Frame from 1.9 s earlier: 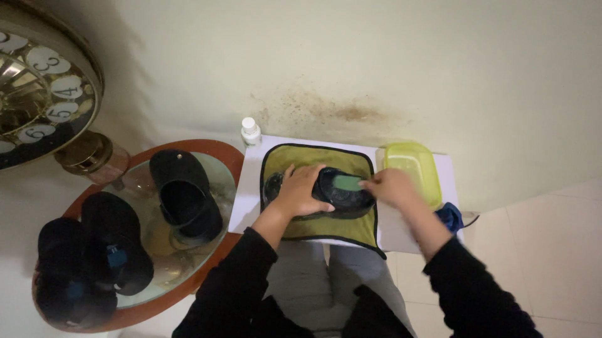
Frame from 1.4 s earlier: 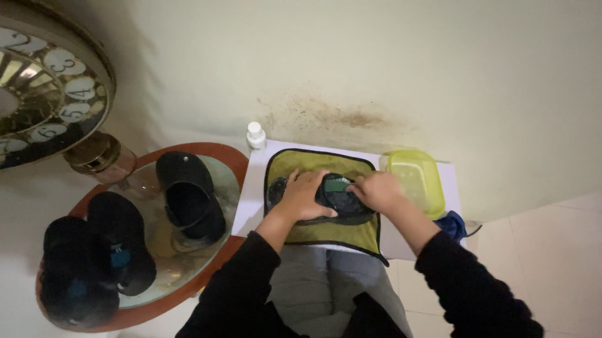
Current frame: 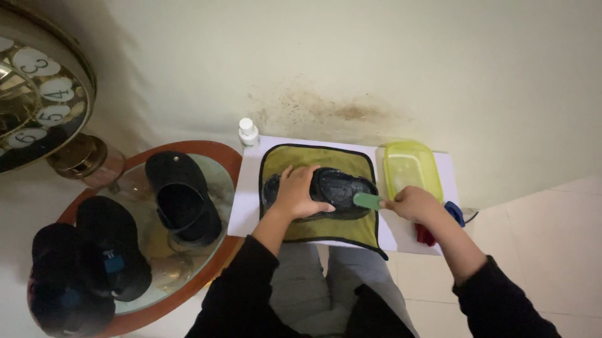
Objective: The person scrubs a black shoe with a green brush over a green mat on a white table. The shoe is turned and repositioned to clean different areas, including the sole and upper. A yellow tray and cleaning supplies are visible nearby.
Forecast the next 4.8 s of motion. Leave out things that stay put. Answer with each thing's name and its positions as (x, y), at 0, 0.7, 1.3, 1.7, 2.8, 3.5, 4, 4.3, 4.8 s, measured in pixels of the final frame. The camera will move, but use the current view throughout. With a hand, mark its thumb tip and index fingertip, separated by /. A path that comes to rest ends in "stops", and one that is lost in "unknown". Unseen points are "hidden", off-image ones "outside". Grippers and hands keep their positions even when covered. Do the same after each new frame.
green scrub brush: (378, 203) (355, 202) (414, 177) (322, 209) (319, 191) (320, 219) (313, 211) (316, 215) (320, 223)
left hand: (332, 211)/(320, 168) (331, 210)/(319, 167) (372, 217)/(351, 173) (307, 219)/(288, 170) (300, 221)/(284, 173) (295, 221)/(267, 164) stops
right hand: (381, 203)/(394, 205) (358, 204)/(371, 206) (418, 190)/(412, 194) (329, 231)/(331, 207) (328, 221)/(323, 193) (334, 236)/(329, 224) (325, 236)/(317, 214) (327, 236)/(322, 217) (334, 242)/(331, 232)

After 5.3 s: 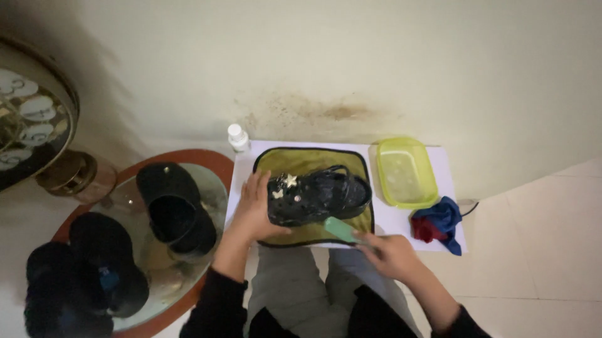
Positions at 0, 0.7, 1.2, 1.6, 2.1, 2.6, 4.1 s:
green scrub brush: (350, 236) (365, 209) (345, 210) (344, 206) (340, 186) (341, 194) (344, 187)
left hand: (292, 231)/(270, 172) (342, 176)/(348, 176) (314, 154)/(342, 166) (299, 154)/(340, 161) (291, 151)/(338, 164) (290, 155)/(328, 168) (288, 160)/(334, 172)
right hand: (361, 249)/(354, 234) (366, 230)/(371, 213) (345, 229)/(346, 222) (345, 225)/(346, 218) (338, 204)/(342, 190) (340, 212)/(344, 202) (344, 205)/(347, 192)

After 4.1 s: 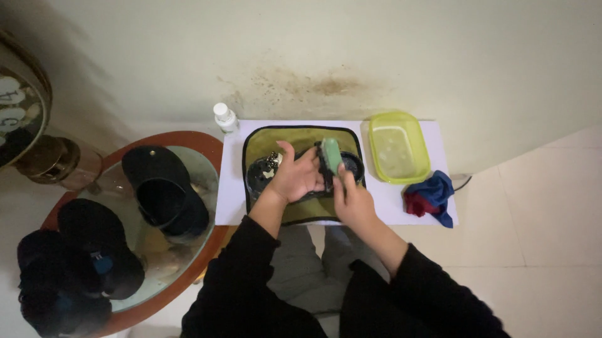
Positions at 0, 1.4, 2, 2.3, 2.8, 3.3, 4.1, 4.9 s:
green scrub brush: (335, 165) (334, 179) (371, 148) (339, 177) (333, 160) (337, 174) (343, 178) (338, 183)
left hand: (275, 139)/(324, 150) (269, 141)/(334, 146) (328, 174)/(326, 180) (326, 186)/(322, 196) (325, 191)/(318, 200) (330, 193)/(324, 203) stops
right hand: (335, 183)/(338, 170) (333, 199)/(336, 179) (382, 165)/(376, 156) (347, 189)/(350, 189) (337, 176)/(337, 171) (345, 192)/(345, 191) (351, 204)/(347, 187) (346, 206)/(345, 197)

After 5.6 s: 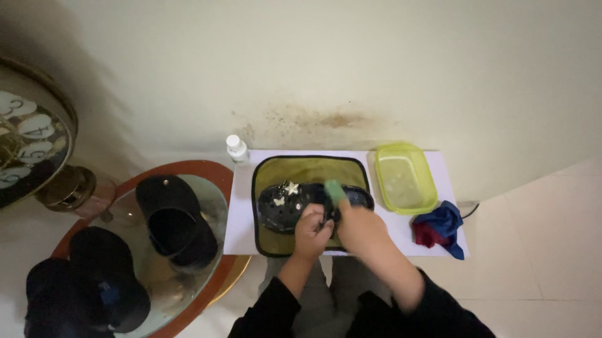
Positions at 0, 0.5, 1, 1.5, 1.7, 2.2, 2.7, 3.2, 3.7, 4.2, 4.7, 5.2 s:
green scrub brush: (340, 198) (341, 213) (345, 187) (365, 199) (335, 193) (343, 204) (358, 207) (362, 208) (343, 205) (345, 211) (360, 199) (339, 198)
left hand: (331, 220)/(321, 229) (330, 219)/(321, 225) (324, 204)/(322, 209) (310, 190)/(307, 169) (317, 193)/(319, 179) (322, 224)/(311, 177) (320, 223)/(305, 176) (322, 223)/(310, 176) (318, 227)/(306, 180) stops
right hand: (344, 222)/(343, 210) (351, 232)/(350, 226) (355, 201)/(355, 200) (373, 204)/(374, 200) (344, 197)/(345, 197) (353, 209)/(349, 207) (368, 207)/(363, 203) (369, 208)/(370, 206) (351, 211)/(346, 203) (351, 216)/(348, 214) (368, 201)/(366, 200) (346, 204)/(342, 199)

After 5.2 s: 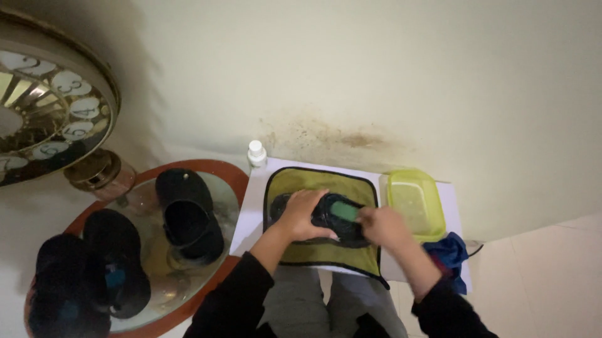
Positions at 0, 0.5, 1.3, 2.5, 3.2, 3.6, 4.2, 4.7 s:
green scrub brush: (356, 215) (364, 229) (378, 226) (354, 225) (354, 218) (364, 225) (370, 225) (358, 231)
right hand: (362, 222)/(358, 216) (370, 234)/(368, 231) (389, 227)/(386, 228) (357, 228)/(355, 226) (361, 225)/(357, 222) (369, 233)/(367, 230) (379, 225)/(377, 223) (362, 231)/(359, 231)

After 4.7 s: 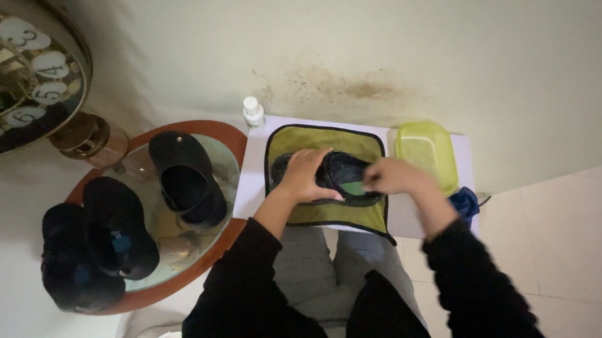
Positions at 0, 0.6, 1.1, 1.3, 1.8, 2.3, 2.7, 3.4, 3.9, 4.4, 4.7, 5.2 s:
green scrub brush: (362, 187) (350, 188) (365, 191) (357, 187) (339, 183) (341, 183) (350, 184) (337, 183) (351, 194) (376, 174) (338, 167) (351, 172)
right hand: (367, 187)/(364, 187) (347, 190)/(350, 194) (368, 190)/(367, 195) (358, 188)/(360, 192) (335, 187)/(333, 188) (337, 184)/(340, 189) (345, 179)/(345, 186) (335, 184)/(341, 195) (350, 198)/(354, 203) (384, 178)/(389, 174) (343, 174)/(341, 174) (357, 175)/(365, 176)

